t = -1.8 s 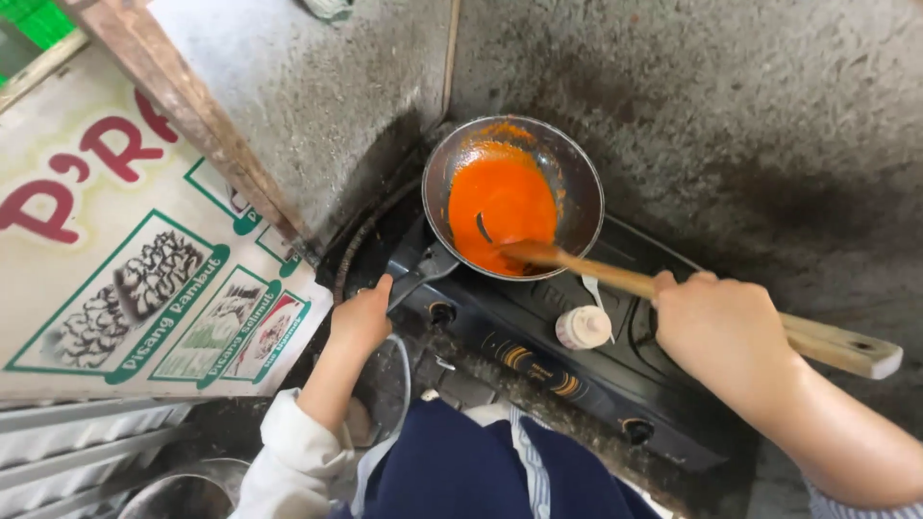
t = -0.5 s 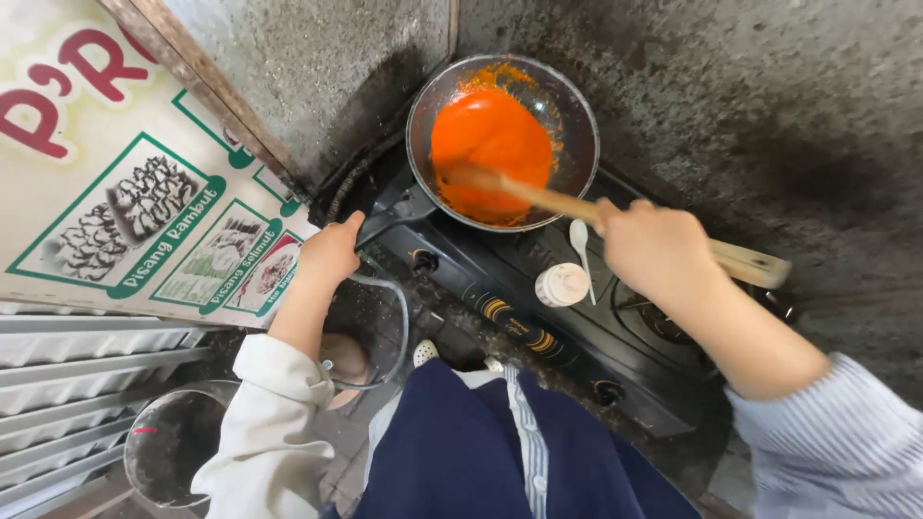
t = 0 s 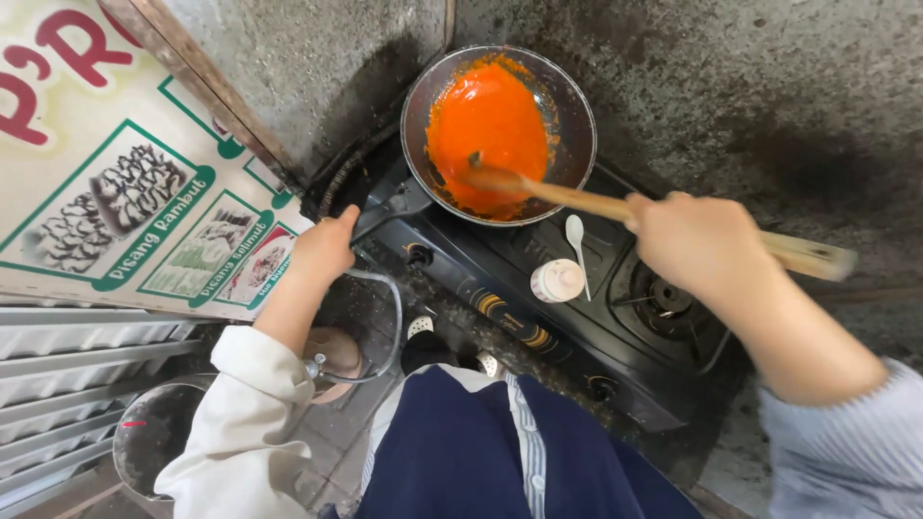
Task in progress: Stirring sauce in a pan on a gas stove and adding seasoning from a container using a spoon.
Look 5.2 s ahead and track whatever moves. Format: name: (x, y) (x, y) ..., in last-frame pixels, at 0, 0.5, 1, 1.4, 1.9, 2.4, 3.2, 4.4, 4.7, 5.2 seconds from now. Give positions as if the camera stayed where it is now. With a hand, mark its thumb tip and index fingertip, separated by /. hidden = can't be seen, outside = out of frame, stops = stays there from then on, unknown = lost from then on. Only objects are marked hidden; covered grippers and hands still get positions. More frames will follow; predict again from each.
long wooden spatula: (649, 216) (619, 220) (594, 196) (643, 200) (660, 214) (667, 234) (646, 139) (613, 86) (603, 90) (614, 214)
right hand: (648, 219)/(640, 209) (611, 222)/(613, 212) (599, 206)/(605, 193) (632, 209)/(637, 186) (645, 218)/(651, 212) (670, 247)/(663, 239) (650, 164)/(643, 125) (616, 77)/(592, 72) (619, 62)/(610, 81) (591, 208)/(593, 193)

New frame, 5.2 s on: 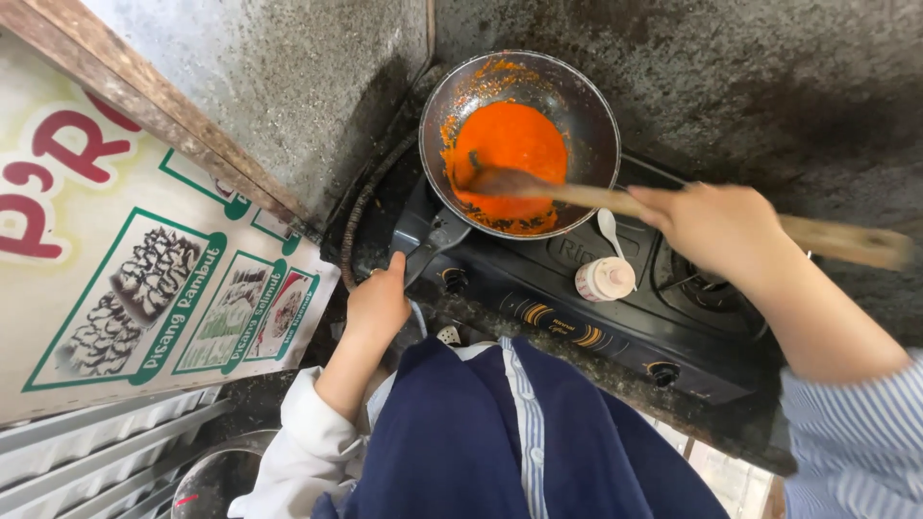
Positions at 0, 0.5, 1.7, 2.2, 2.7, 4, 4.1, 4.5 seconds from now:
long wooden spatula: (671, 211) (669, 233) (718, 229) (725, 222) (721, 214) (656, 184) (704, 203) (662, 178)
left hand: (393, 296)/(397, 262) (390, 293)/(394, 258) (398, 283)/(381, 262) (400, 284)/(381, 259) (400, 283)/(382, 250) (404, 284)/(387, 255) stops
right hand: (648, 209)/(640, 192) (653, 228)/(642, 208) (689, 223)/(675, 201) (701, 224)/(688, 204) (699, 215)/(681, 191) (647, 188)/(633, 167) (673, 202)/(654, 185) (646, 184)/(642, 176)

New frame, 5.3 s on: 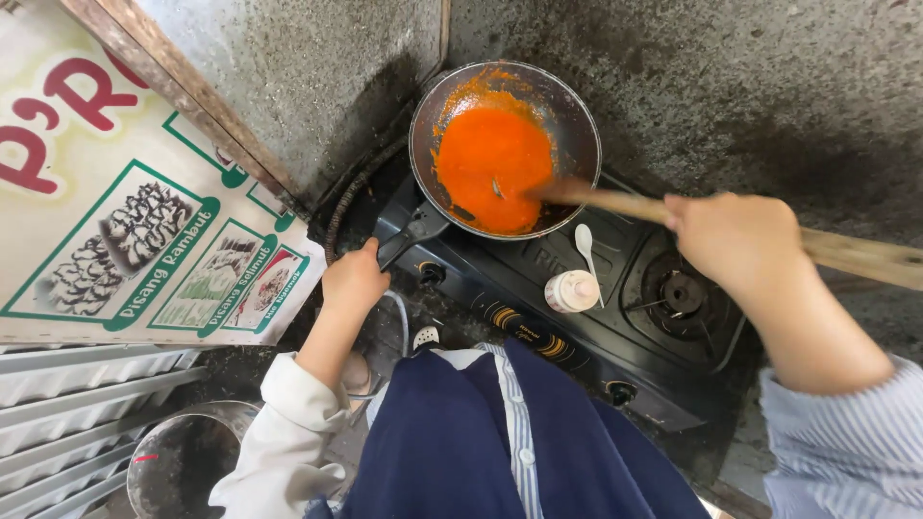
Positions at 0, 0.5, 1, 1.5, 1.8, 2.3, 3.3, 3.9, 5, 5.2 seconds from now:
long wooden spatula: (714, 225) (714, 223) (674, 226) (612, 213) (617, 256) (494, 247) (404, 234) (404, 255) (390, 230) (388, 229)
left hand: (383, 275)/(373, 247) (385, 279)/(372, 246) (386, 278)/(372, 246) (395, 282)/(377, 240) (391, 287)/(389, 241) (491, 340)/(454, 253) (329, 307)/(316, 305) (325, 330)/(308, 329) (312, 303)/(298, 298) (310, 304)/(296, 300)
right hand: (673, 214)/(661, 199) (664, 209)/(663, 213) (632, 214)/(628, 214) (649, 249)/(641, 252) (635, 279)/(620, 287) (502, 259)/(484, 267) (612, 193)/(599, 136) (576, 176)/(550, 129) (725, 405)/(752, 345) (745, 422)/(773, 361)

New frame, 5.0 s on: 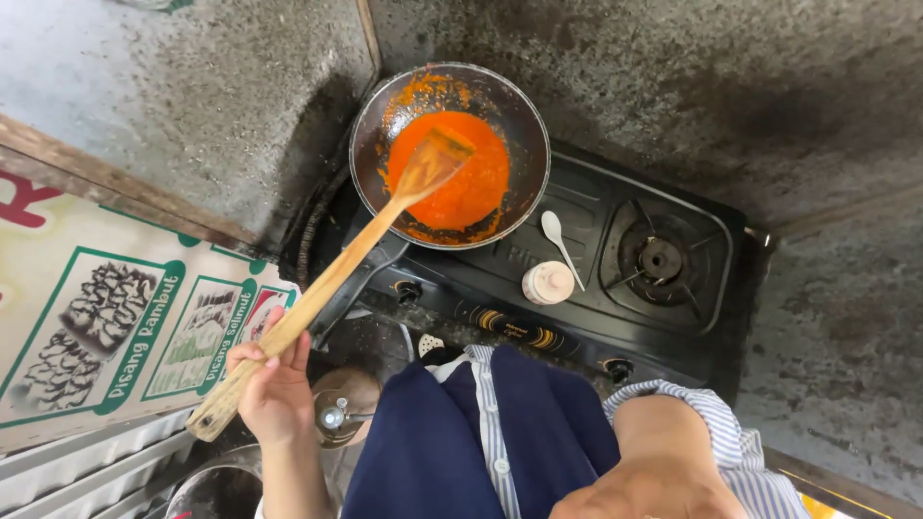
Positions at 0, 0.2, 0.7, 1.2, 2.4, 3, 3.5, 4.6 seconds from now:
long wooden spatula: (343, 267) (341, 266) (338, 275) (340, 274) (337, 270) (341, 274) (496, 260) (586, 214)
left hand: (278, 359)/(262, 357) (276, 360)/(260, 360) (279, 364)/(261, 365) (285, 362)/(266, 363) (288, 356)/(266, 356) (304, 344)/(282, 349) (497, 370)/(513, 320) (353, 325)/(333, 296)
right hand: (659, 431)/(667, 374) (684, 442)/(694, 383) (772, 509)/(794, 458) outside/(850, 464) (850, 500)/(830, 510) (756, 365)/(770, 364) (507, 264)/(501, 235) (592, 230)/(587, 196)

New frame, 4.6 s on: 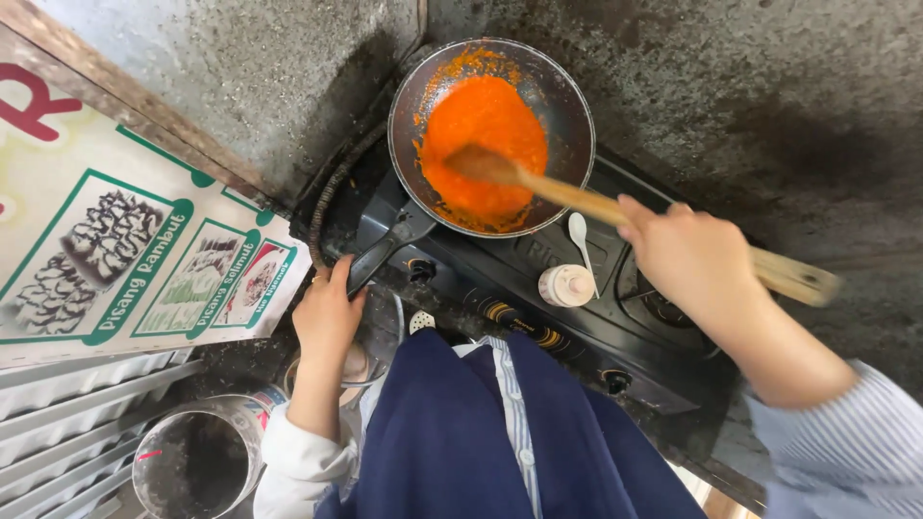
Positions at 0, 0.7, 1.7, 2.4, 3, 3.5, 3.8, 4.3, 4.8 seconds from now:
long wooden spatula: (627, 218) (685, 219) (663, 213) (619, 234) (671, 253) (694, 258) (632, 210) (629, 185) (618, 182)
right hand: (632, 235)/(630, 199) (663, 225)/(667, 194) (649, 224)/(652, 195) (622, 244)/(634, 234) (652, 260)/(649, 222) (670, 262)/(664, 226) (634, 229)/(633, 196) (639, 204)/(659, 190) (635, 207)/(648, 183)

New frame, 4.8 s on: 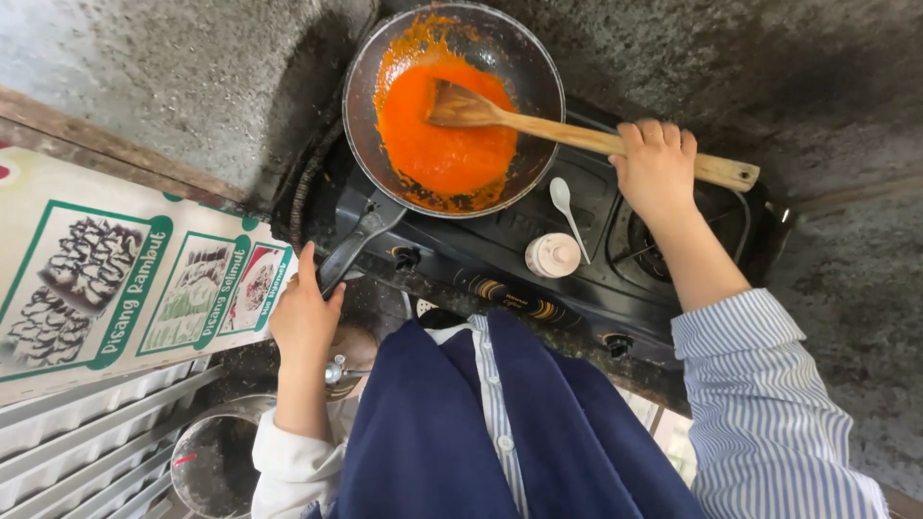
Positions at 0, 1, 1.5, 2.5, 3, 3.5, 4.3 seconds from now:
small white plastic spoon: (568, 215) (561, 211) (608, 256) (564, 259) (512, 269) (507, 270) (511, 151)
small white seasoning jar: (548, 257) (549, 261) (562, 257) (475, 258) (481, 261) (473, 258) (439, 262)
left hand: (341, 289)/(308, 248) (556, 298)/(539, 233) (569, 279)/(563, 235) (497, 281)/(476, 233) (498, 284)/(480, 236) (494, 279)/(469, 230) (466, 283)/(434, 235)
right hand: (615, 162)/(626, 135) (562, 228)/(573, 226) (591, 264)/(605, 251) (580, 266)/(574, 256) (530, 266)/(526, 266) (523, 270)/(521, 268) (522, 165)/(522, 156)

